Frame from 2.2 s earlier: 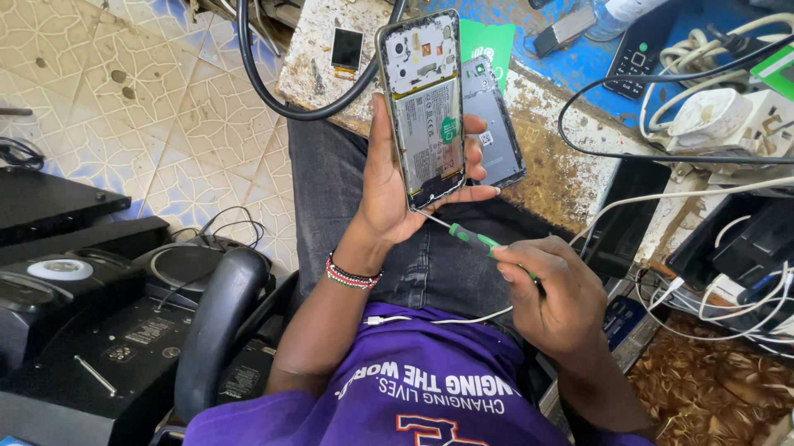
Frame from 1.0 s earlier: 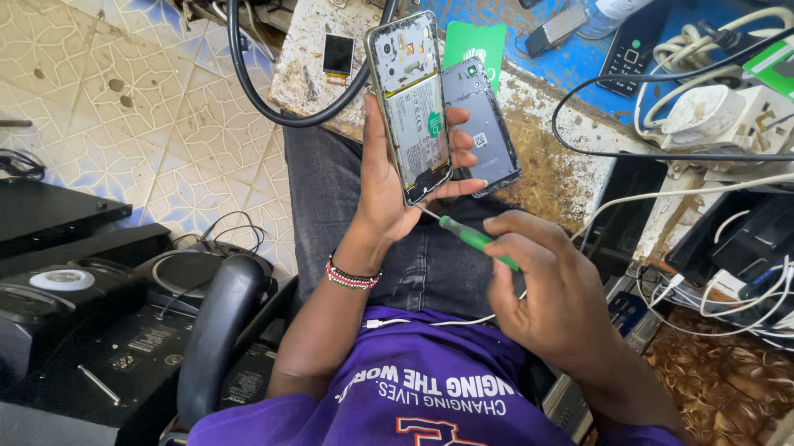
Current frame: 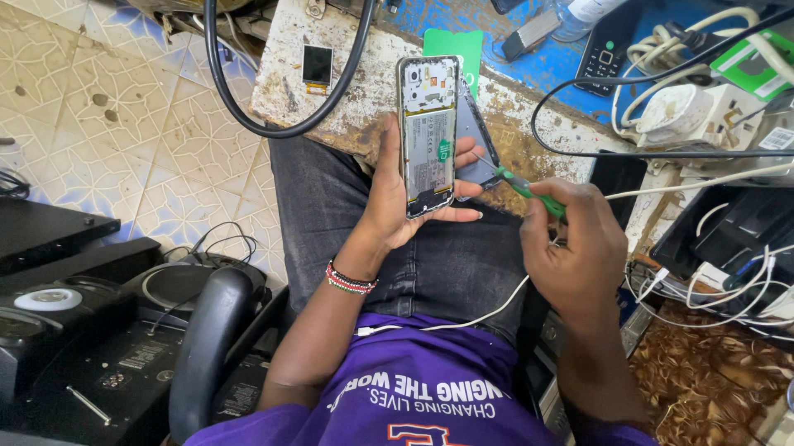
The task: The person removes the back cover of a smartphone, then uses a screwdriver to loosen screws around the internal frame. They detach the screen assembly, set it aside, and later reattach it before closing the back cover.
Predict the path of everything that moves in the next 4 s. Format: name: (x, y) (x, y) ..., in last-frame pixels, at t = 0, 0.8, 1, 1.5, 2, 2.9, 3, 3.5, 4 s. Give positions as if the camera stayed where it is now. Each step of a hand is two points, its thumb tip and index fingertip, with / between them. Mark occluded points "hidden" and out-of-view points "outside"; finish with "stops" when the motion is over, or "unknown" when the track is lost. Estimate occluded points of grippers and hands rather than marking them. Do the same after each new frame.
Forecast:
smartphone with exposed battery: (429, 136) (421, 136) (421, 137) (409, 139) (415, 142) (409, 145) (409, 146) (424, 193) (421, 202)
green-handled screwdriver: (521, 187) (463, 249) (466, 247) (474, 246) (468, 285) (556, 259) (556, 259) (541, 228) (527, 227)
left hand: (386, 127)/(472, 148) (373, 128)/(483, 143) (372, 130)/(485, 143) (355, 134)/(484, 143) (357, 135)/(496, 151) (352, 140)/(494, 153) (352, 140)/(496, 155) (382, 179)/(472, 165) (378, 176)/(473, 178)
right hand: (543, 204)/(538, 193) (478, 269)/(478, 259) (481, 271)/(481, 254) (498, 265)/(493, 255) (498, 292)/(483, 282) (588, 277)/(593, 267) (587, 278)/(591, 267) (558, 254)/(575, 248) (540, 248)/(555, 240)

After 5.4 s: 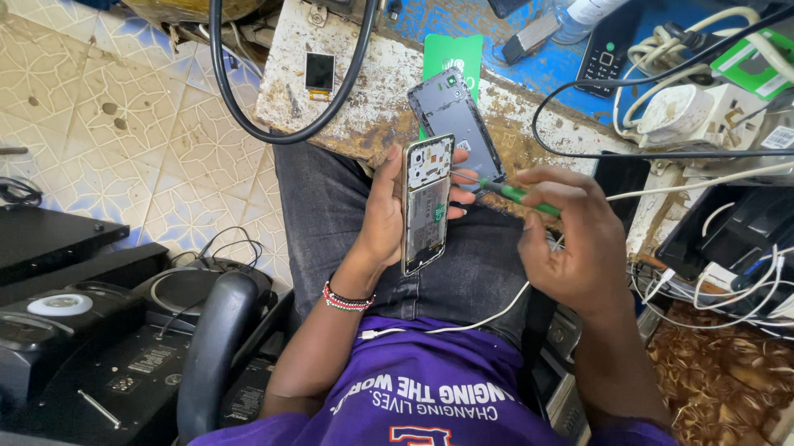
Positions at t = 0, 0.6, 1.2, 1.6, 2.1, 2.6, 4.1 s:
green-handled screwdriver: (507, 192) (511, 189) (519, 188) (519, 191) (518, 190) (528, 188) (481, 223)
left hand: (400, 155)/(468, 159) (396, 149)/(468, 159) (390, 142)/(464, 146) (394, 141)/(467, 144) (392, 141)/(467, 143) (398, 141)/(472, 153) (405, 155)/(481, 157)
right hand: (531, 214)/(525, 203) (527, 210)/(528, 191) (534, 209)/(529, 193) (536, 210)/(529, 197) (534, 208)/(528, 194) (543, 202)/(539, 192) (507, 241)/(503, 222)

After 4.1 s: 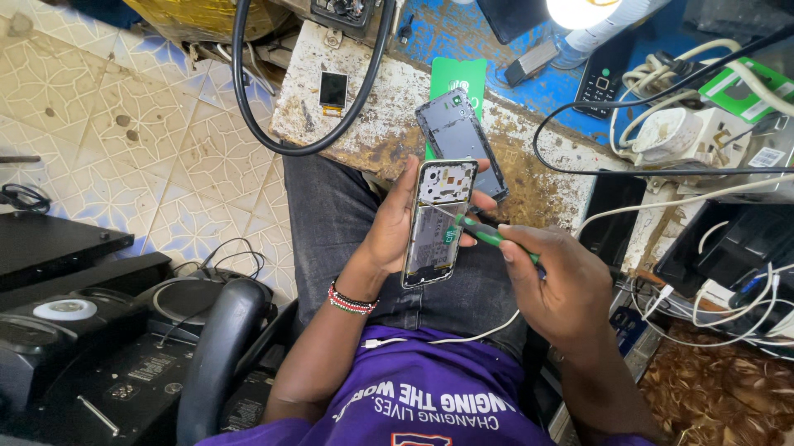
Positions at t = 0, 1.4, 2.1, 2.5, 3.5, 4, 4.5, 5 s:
green-handled screwdriver: (486, 233) (492, 232) (489, 227) (526, 203) (500, 220) (495, 222) (492, 224) (488, 217)
left hand: (414, 168)/(486, 172) (420, 172)/(467, 170) (411, 168)/(467, 167) (394, 157)/(466, 160) (412, 169)/(487, 175) (423, 178)/(478, 170) (430, 180)/(471, 169) (424, 181)/(470, 172)
right hand: (511, 250)/(507, 233) (509, 252)/(504, 235) (511, 246)/(506, 223) (546, 222)/(542, 206) (523, 239)/(517, 226) (514, 239)/(516, 227) (486, 241)/(479, 229) (509, 240)/(501, 226)

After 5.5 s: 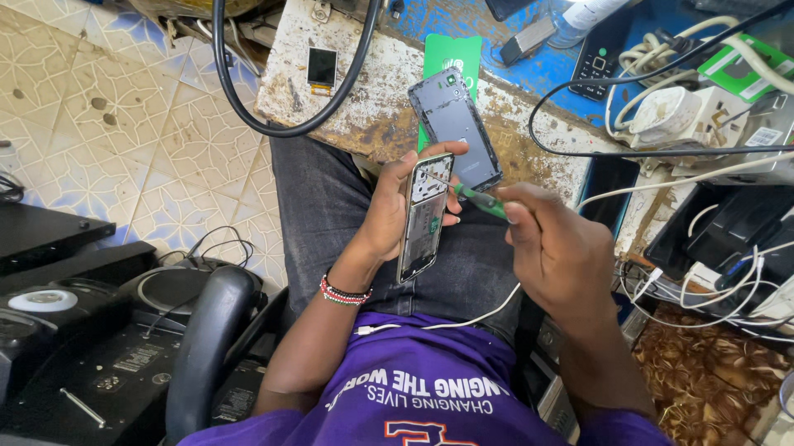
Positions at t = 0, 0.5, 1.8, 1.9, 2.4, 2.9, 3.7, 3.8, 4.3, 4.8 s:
smartphone with exposed battery: (424, 217) (425, 218) (426, 207) (425, 208) (427, 207) (426, 208) (429, 211) (428, 210) (425, 199) (425, 171)
green-handled screwdriver: (484, 201) (492, 197) (594, 276) (596, 275) (600, 278) (609, 290) (555, 176) (556, 160) stops
left hand: (417, 161)/(465, 152) (412, 160)/(466, 153) (396, 138)/(470, 155) (395, 137)/(468, 154) (394, 138)/(465, 153) (394, 141)/(464, 156) (399, 144)/(470, 162) (400, 144)/(470, 161) (376, 137)/(454, 136) (442, 197)/(433, 143)
right hand: (516, 216)/(507, 199) (512, 215)/(504, 199) (619, 257)/(619, 223) (619, 255)/(623, 221) (618, 249)/(659, 222) (603, 261)/(600, 243) (542, 221)/(548, 185) (536, 211)/(543, 171) (440, 270)/(465, 223) (449, 244)/(457, 212)

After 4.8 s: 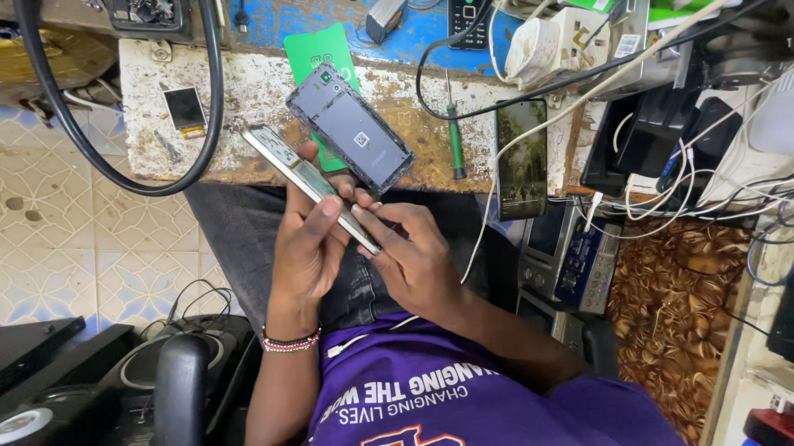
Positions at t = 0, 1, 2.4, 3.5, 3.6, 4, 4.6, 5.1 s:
smartphone with exposed battery: (313, 188) (306, 182) (285, 194) (279, 207) (278, 208) (292, 210) (307, 199) (297, 193)
left hand: (337, 210)/(316, 155) (340, 193)/(296, 179) (258, 214)/(325, 161) (213, 218)/(326, 144) (213, 219)/(325, 146) (230, 232)/(339, 151) (372, 235)/(366, 190) (354, 232)/(348, 184)
right hand: (364, 252)/(359, 219) (382, 236)/(367, 225) (347, 282)/(351, 252) (390, 269)/(385, 259) (390, 271)/(385, 259) (378, 269)/(396, 272) (392, 247)/(400, 247) (412, 238)/(417, 236)

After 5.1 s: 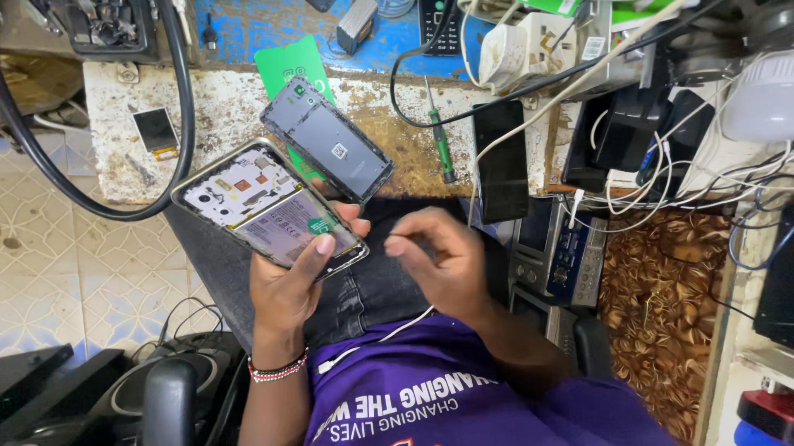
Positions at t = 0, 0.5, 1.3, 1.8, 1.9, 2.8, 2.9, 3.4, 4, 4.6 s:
smartphone with exposed battery: (270, 211) (223, 215) (154, 234) (182, 218) (182, 214) (162, 216) (165, 219) (183, 248) (182, 232) (198, 236)
gray phone back cover: (326, 140) (326, 140) (313, 140) (272, 126) (269, 128) (255, 134) stops
left hand: (331, 247)/(324, 197) (169, 255)/(280, 178) (100, 268)/(199, 191) (137, 249)/(225, 175) (137, 246)/(223, 174) (101, 242)/(194, 168) (101, 246)/(195, 172) (159, 256)/(185, 216) (212, 257)/(171, 208) (225, 267)/(177, 225)
right hand: (392, 248)/(397, 246) (695, 175)/(683, 162) (353, 212)/(365, 166) (315, 211)/(325, 155) (307, 220)/(316, 160) (315, 203)/(313, 147) (314, 200)/(313, 146) (261, 315)/(239, 285) (307, 254)/(282, 237) (317, 244)/(303, 222)

